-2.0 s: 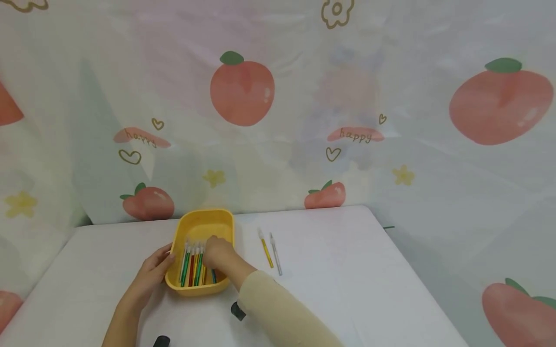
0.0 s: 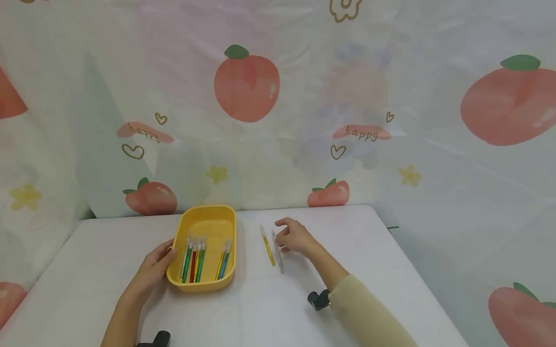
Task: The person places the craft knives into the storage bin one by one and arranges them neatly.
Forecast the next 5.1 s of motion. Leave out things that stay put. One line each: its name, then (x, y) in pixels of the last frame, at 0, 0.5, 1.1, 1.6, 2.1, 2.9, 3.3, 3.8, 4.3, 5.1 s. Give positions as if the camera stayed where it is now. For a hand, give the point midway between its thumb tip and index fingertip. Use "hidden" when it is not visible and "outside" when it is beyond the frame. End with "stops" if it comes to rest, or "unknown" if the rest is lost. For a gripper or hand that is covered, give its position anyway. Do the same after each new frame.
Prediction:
silver craft knife: (278, 252) (278, 252) (278, 253) (278, 252) (271, 247) (248, 244) (235, 241) (222, 240) (215, 243) (206, 262)
right hand: (286, 231) (288, 241) (286, 245) (285, 244) (276, 238) (255, 233) (243, 234) (231, 233) (224, 236) (218, 250)

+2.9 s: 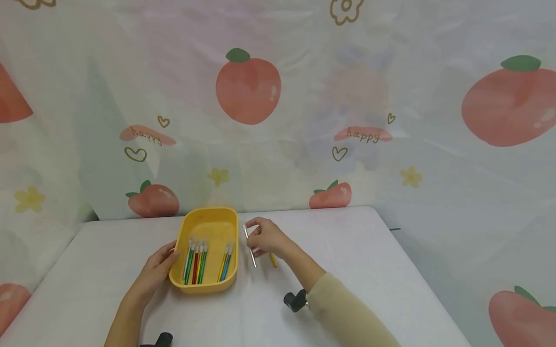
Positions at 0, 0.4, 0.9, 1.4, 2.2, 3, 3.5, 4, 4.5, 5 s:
silver craft knife: (249, 246) (236, 243) (224, 242) (217, 245) (208, 264) stops
right hand: (257, 235) (244, 236) (233, 235) (226, 238) (220, 252) (237, 233) (273, 228) (279, 237) (276, 241) (274, 245)

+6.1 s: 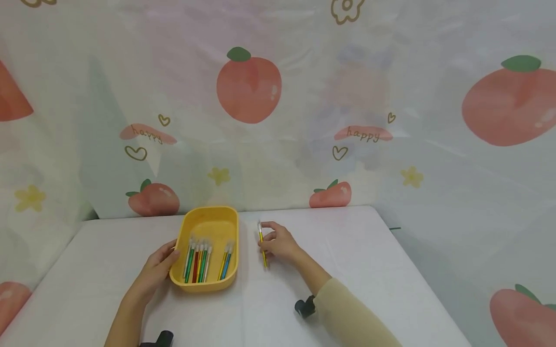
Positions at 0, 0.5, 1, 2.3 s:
gold craft knife: (262, 245) (257, 244) (246, 243) (218, 247)
right hand: (270, 235) (264, 235) (252, 234) (228, 240)

